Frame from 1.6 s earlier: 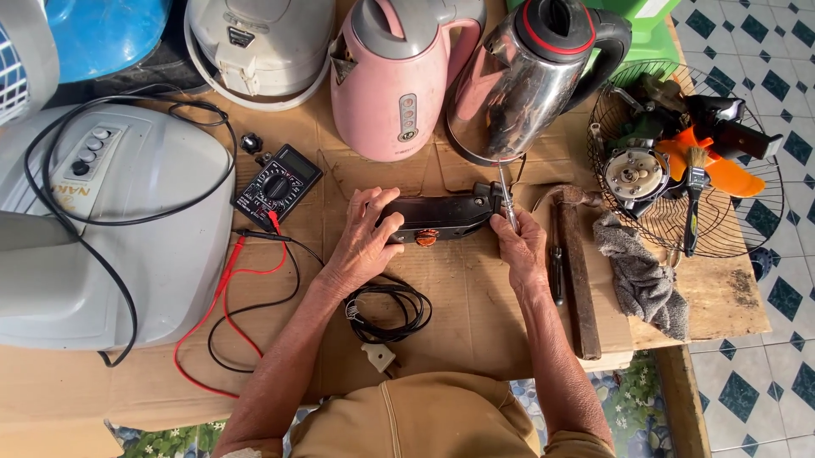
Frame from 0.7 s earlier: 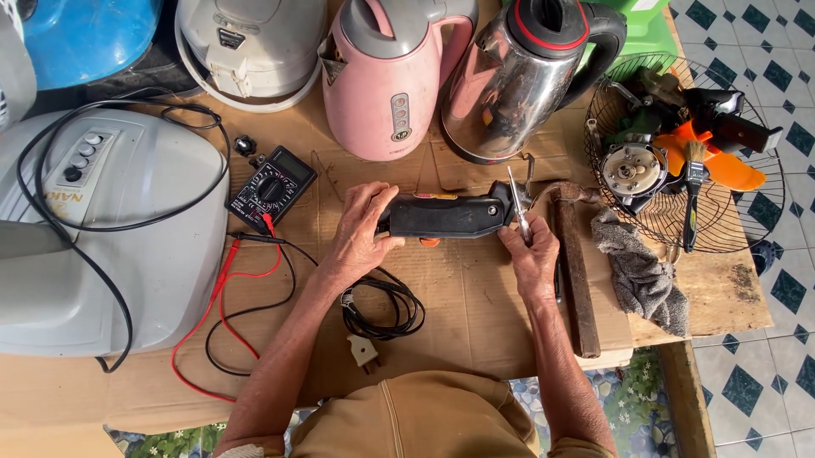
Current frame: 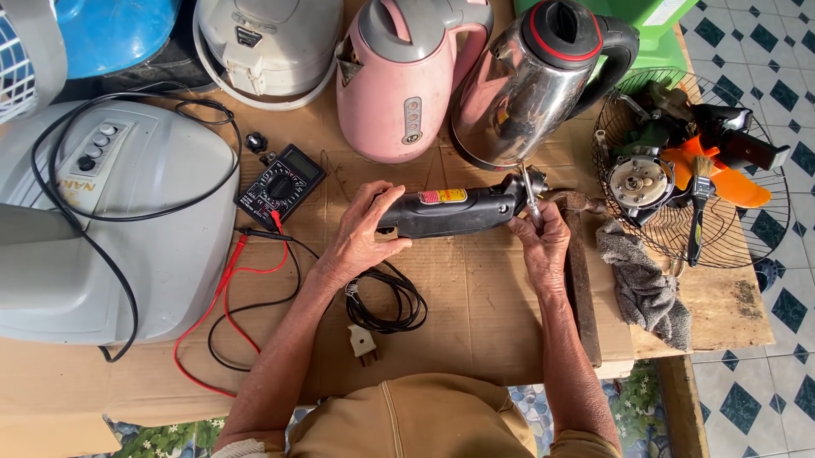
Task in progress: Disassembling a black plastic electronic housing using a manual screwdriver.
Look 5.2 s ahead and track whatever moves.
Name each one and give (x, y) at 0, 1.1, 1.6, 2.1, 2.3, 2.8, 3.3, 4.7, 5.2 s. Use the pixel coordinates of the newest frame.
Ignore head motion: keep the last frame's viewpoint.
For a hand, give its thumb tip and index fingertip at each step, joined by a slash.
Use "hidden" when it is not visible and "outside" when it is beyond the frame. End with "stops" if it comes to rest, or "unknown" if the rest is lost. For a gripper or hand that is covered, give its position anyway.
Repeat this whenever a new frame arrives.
black plastic housing with orange dial: (452, 211) (448, 200) (436, 204) stops
slim screwdriver with clear handle: (531, 200) (527, 192) (524, 201) (414, 249) (414, 245) (448, 264) (501, 238) (493, 210) (485, 211)
left hand: (413, 241)/(405, 188) (412, 217)/(392, 176) (403, 196)/(386, 189) (400, 190)/(386, 191) (400, 192)/(386, 190) (398, 192)/(384, 190) (397, 193)/(383, 188) (398, 206)/(385, 194) (395, 203)/(387, 184)
right hand: (505, 215)/(521, 211) (508, 213)/(523, 192) (508, 217)/(516, 209) (424, 249)/(416, 229) (417, 241)/(414, 228) (443, 274)/(456, 274) (508, 248)/(507, 242) (491, 212)/(518, 215) (495, 218)/(510, 216)

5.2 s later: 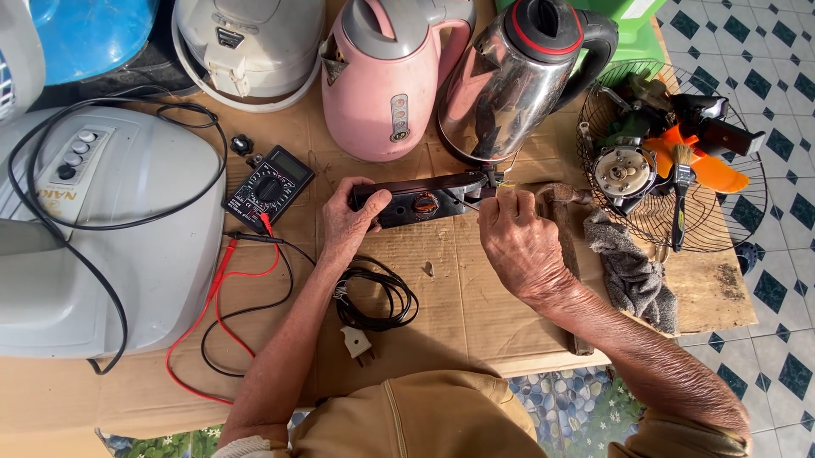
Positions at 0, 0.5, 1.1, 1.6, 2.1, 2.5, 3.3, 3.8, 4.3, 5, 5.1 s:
slim screwdriver with clear handle: (476, 209) (481, 213) (488, 212) (490, 217) (484, 213) stops
right hand: (486, 216)/(500, 213) (488, 217)/(504, 214) (492, 216)/(512, 210) (491, 227)/(503, 215) (491, 217)/(504, 213) (496, 204)/(512, 209) (485, 222)/(503, 214) (504, 217)/(511, 218) (492, 217)/(509, 210) stops

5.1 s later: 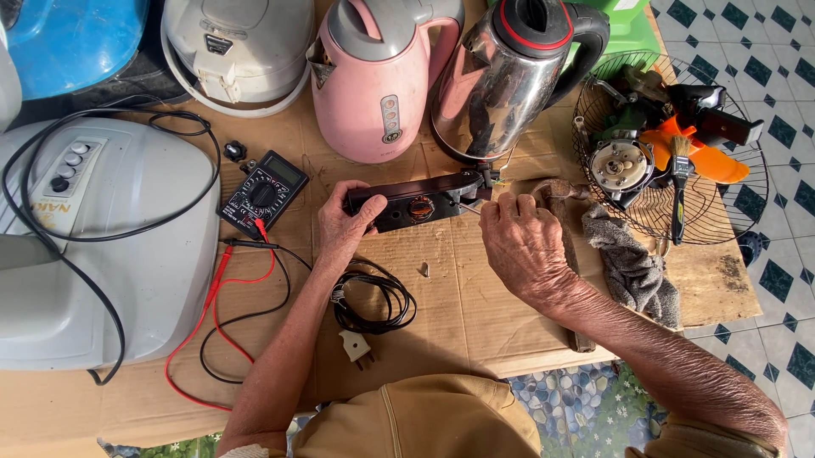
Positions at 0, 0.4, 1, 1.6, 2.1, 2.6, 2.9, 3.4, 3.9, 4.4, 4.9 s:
right hand: (486, 214)/(502, 210) (486, 218)/(496, 214) (481, 221)/(495, 214) (476, 222)/(495, 214) (487, 212)/(494, 207) (488, 204)/(492, 202) (493, 209)/(501, 207) (489, 211)/(494, 206) (493, 210)/(501, 204) (480, 222)/(488, 224) (480, 225)/(486, 223)

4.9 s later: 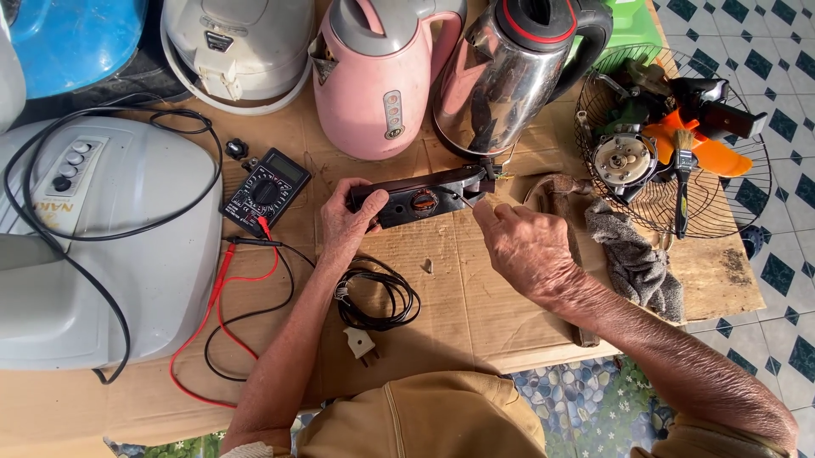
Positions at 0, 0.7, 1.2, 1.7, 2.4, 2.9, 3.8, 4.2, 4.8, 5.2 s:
slim screwdriver with clear handle: (470, 205) (477, 213) (479, 214) (479, 214) (481, 215) (483, 215) (473, 202) (474, 209) (476, 217) (464, 214)
right hand: (482, 222)/(489, 220) (486, 224)/(493, 222) (487, 224)/(492, 218) (487, 223)/(492, 214) (486, 224)/(492, 212) (489, 223)/(491, 211) (499, 213)/(494, 196) (492, 211)/(498, 211) (485, 226)/(500, 226) (480, 231)/(478, 226)

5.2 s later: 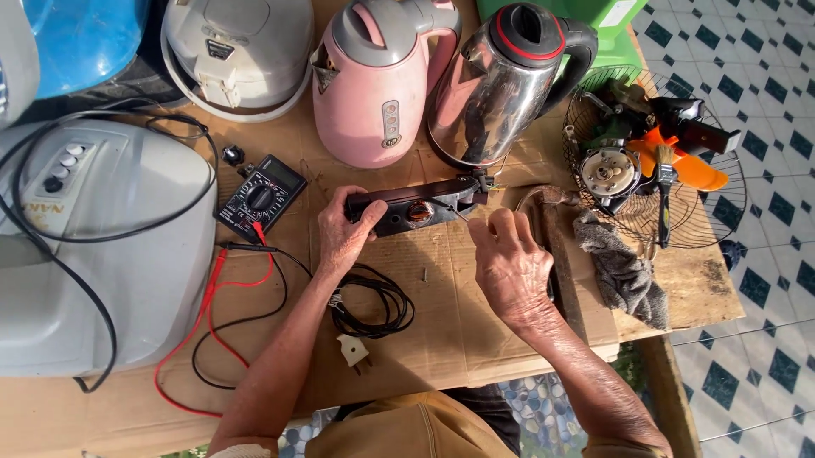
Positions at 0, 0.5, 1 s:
slim screwdriver with clear handle: (465, 219) (479, 233) (482, 233)

